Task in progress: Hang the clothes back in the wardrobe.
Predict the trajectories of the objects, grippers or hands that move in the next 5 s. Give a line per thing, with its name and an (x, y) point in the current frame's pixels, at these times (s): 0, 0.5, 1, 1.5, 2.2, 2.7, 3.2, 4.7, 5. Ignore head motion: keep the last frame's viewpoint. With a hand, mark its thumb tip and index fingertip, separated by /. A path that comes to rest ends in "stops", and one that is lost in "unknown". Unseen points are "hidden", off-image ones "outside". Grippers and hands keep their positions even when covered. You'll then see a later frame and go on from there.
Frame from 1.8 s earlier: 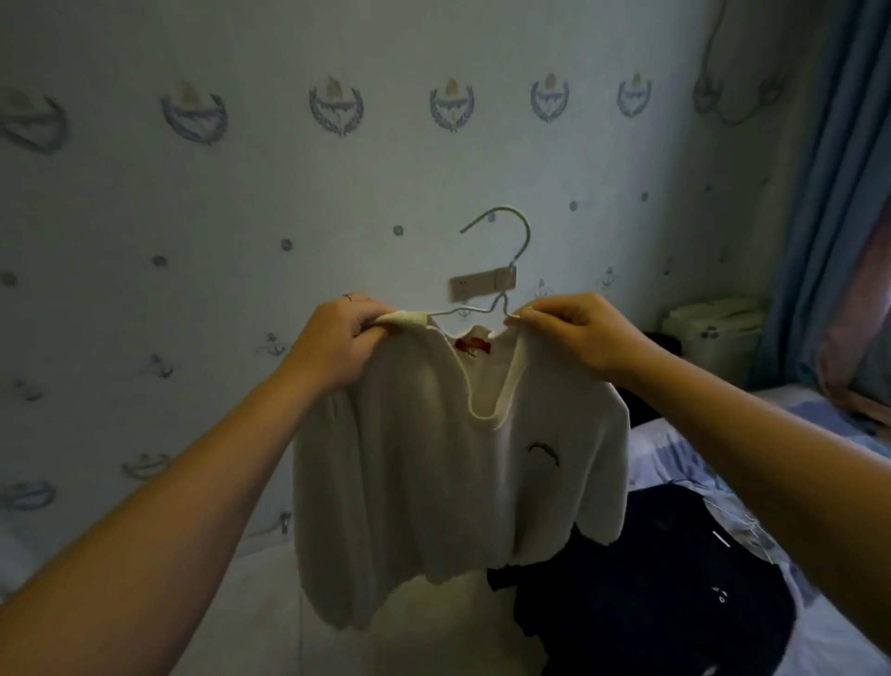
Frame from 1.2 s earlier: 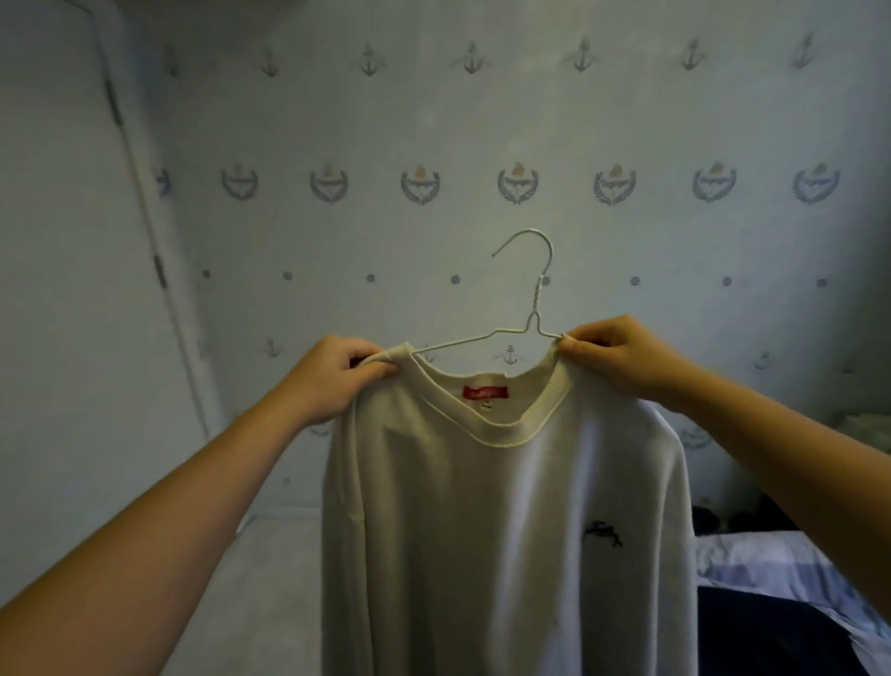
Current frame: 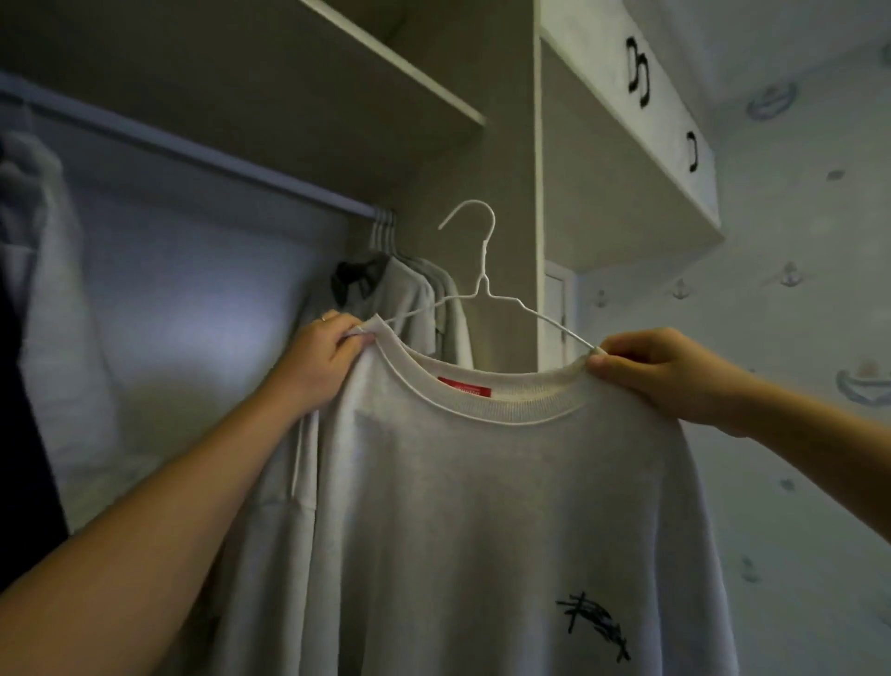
cream crew-neck sweatshirt on hanger: (501, 537) (346, 388) (324, 338) (334, 360) (357, 360) (383, 368) (361, 390) hidden hidden
left hand: (365, 335)/(361, 345) (252, 261)/(257, 263) (295, 252)/(280, 248) (319, 301)/(315, 293) (329, 278)/(313, 267) (357, 290)/(342, 279) (356, 306)/(340, 280) outside outside
right hand: (587, 356)/(591, 389) (384, 237)/(397, 265) (347, 208)/(345, 226) (345, 243)/(353, 254) (353, 291)/(350, 239) (374, 310)/(375, 250) (381, 315)/(395, 267) outside outside

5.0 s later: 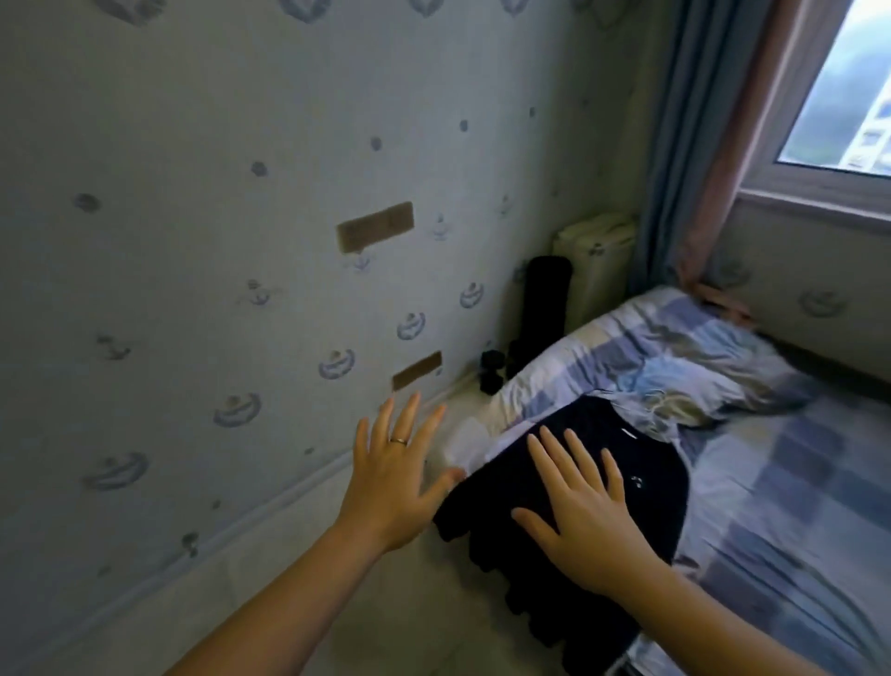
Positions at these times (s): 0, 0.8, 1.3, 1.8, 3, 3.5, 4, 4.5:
black long-sleeve shirt on hanger: (571, 523) (571, 523) (571, 523) (571, 523) (594, 492) (609, 488) (564, 499) (437, 631)
left hand: (461, 465)/(443, 402) (693, 368)/(677, 340) (650, 374)/(645, 358) (612, 418)/(612, 404) (600, 380)/(595, 382) (550, 379)/(548, 383) (446, 433)/(445, 439) (234, 637)/(234, 650)
right hand: (519, 507)/(533, 426) (747, 389)/(756, 372) (694, 403)/(718, 392) (663, 443)/(684, 438) (710, 444)/(706, 447) (701, 406)/(696, 410) (637, 418)/(634, 420) (550, 512)/(542, 510)

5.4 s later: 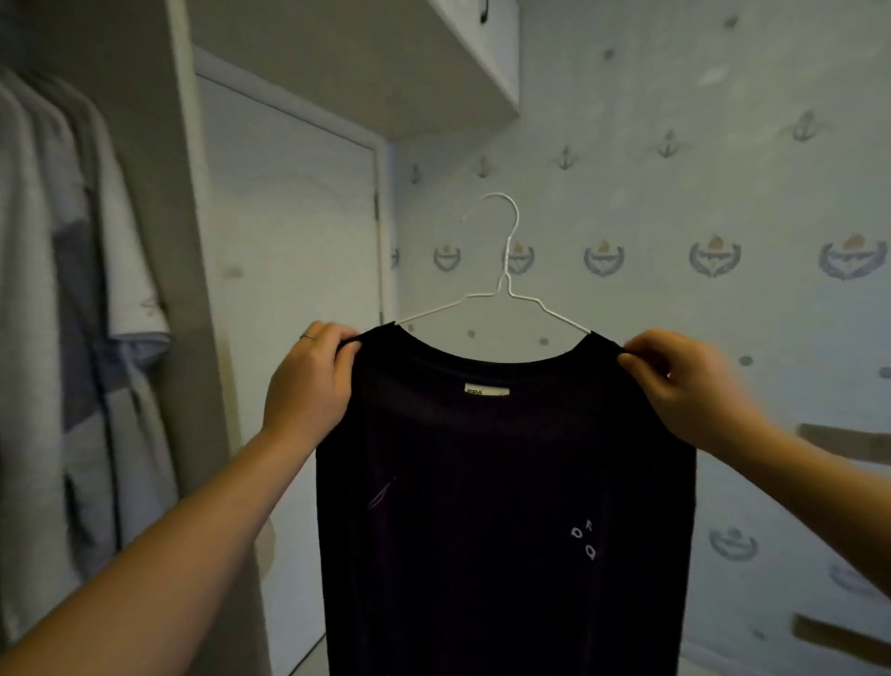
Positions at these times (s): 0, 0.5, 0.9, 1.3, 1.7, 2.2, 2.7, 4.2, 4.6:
black long-sleeve shirt on hanger: (501, 516) (261, 374) (37, 273) outside outside outside outside outside outside
left hand: (351, 341)/(354, 340) (5, 169)/(18, 172) outside outside outside outside outside (77, 261)/(67, 198) (328, 434)/(329, 376)
right hand: (623, 360)/(620, 361) (371, 162)/(373, 164) (29, 51)/(57, 80) outside outside outside outside (82, 277)/(100, 212) (336, 444)/(354, 381)

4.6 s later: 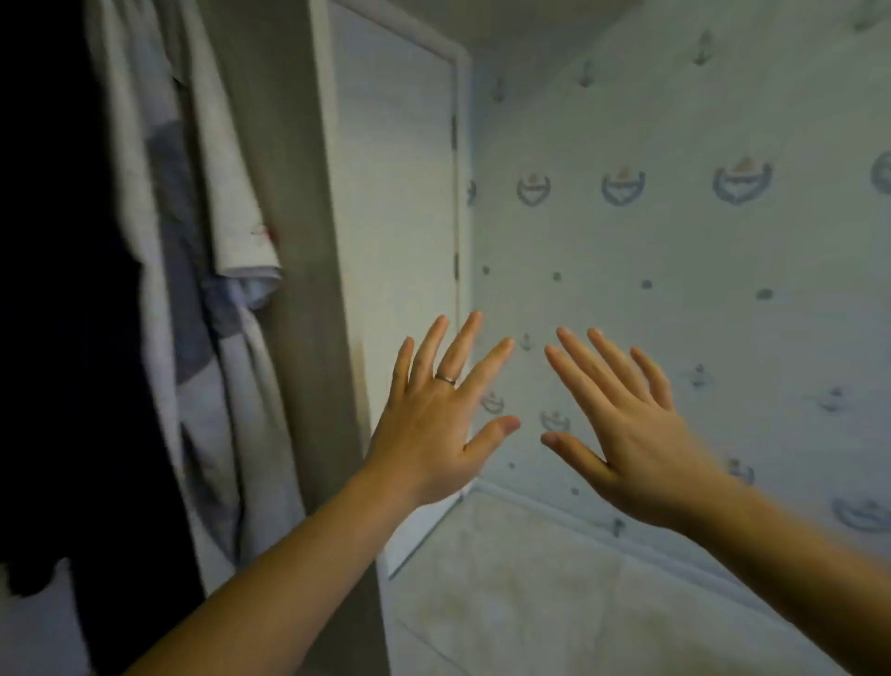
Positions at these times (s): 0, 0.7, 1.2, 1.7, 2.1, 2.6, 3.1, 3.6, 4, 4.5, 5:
left hand: (518, 411)/(509, 335) outside outside outside outside outside outside outside outside outside outside
right hand: (544, 428)/(549, 343) outside outside outside unknown

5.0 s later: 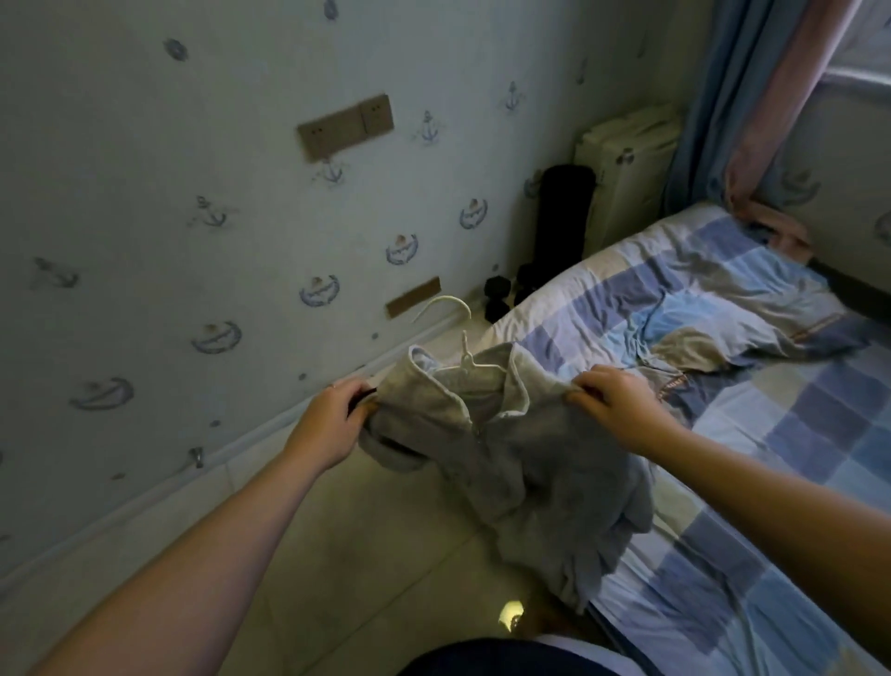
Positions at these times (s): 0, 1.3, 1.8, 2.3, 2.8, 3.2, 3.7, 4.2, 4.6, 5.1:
grey zip-up jacket on hanger: (529, 467) outside hidden hidden hidden hidden hidden hidden hidden hidden

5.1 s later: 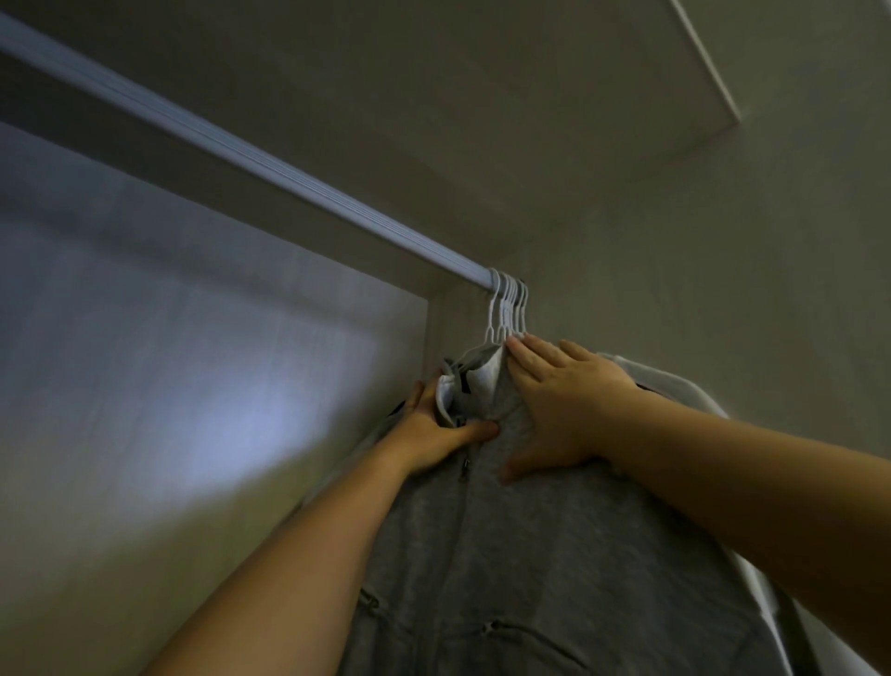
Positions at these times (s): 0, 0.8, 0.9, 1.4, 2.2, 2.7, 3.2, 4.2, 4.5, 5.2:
grey zip-up jacket on hanger: (543, 544) (498, 501) stops
left hand: (501, 422)/(463, 372) (418, 374)/(384, 323) (390, 359)/(363, 309) outside outside outside outside outside outside outside
right hand: (495, 469)/(504, 341) (492, 406)/(494, 312) (483, 415)/(483, 308) (48, 402)/(188, 217) outside (32, 113)/outside (28, 67)/(57, 166) (35, 207)/(13, 210) (53, 232)/outside outside

